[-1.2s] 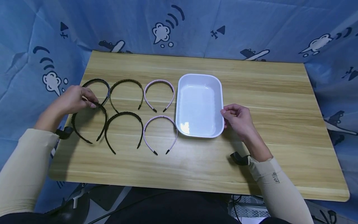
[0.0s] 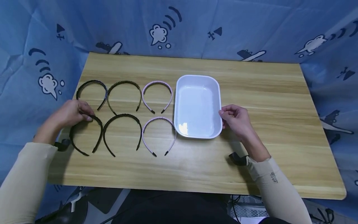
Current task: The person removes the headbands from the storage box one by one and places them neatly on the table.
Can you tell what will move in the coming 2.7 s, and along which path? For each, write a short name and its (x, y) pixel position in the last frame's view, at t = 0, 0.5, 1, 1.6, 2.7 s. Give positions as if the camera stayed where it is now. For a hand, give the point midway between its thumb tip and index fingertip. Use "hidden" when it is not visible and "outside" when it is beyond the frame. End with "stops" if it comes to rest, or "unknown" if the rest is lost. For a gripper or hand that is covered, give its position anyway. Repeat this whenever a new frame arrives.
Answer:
left hand: (100, 117) (101, 118) (102, 118) (101, 118) (102, 107)

